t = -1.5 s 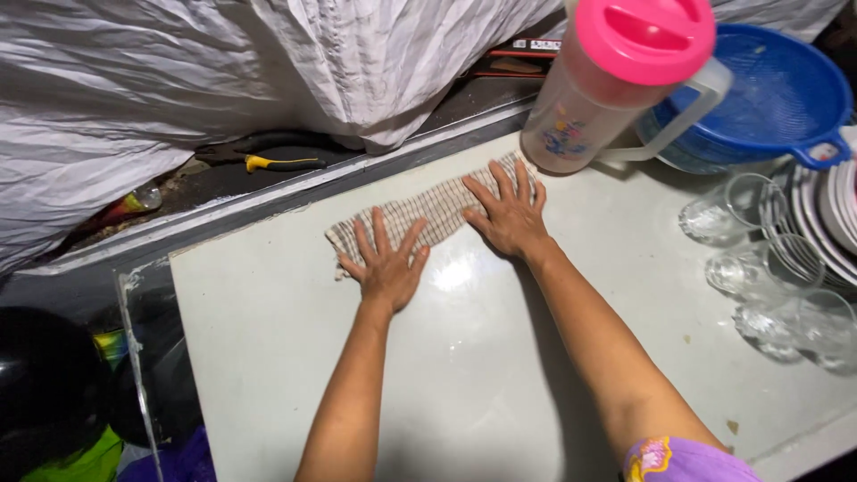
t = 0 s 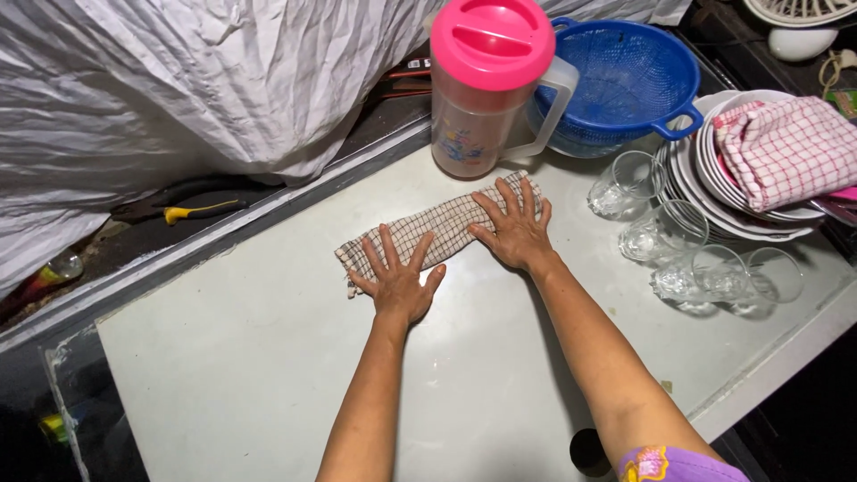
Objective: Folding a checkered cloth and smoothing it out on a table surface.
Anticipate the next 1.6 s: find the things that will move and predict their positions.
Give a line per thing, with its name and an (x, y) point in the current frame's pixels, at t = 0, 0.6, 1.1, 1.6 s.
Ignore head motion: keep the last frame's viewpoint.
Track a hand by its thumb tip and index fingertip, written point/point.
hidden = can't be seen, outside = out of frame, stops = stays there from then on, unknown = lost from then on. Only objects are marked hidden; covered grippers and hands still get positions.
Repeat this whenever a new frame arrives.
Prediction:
brown and white checkered cloth: (442, 230) (534, 373) (515, 431) (517, 367)
left hand: (445, 270)/(430, 238) (526, 435)/(518, 384) outside/(500, 451) (520, 427)/(500, 380)
right hand: (469, 231)/(474, 199) (566, 383)/(580, 342) (549, 441)/(562, 393) (550, 374)/(557, 328)

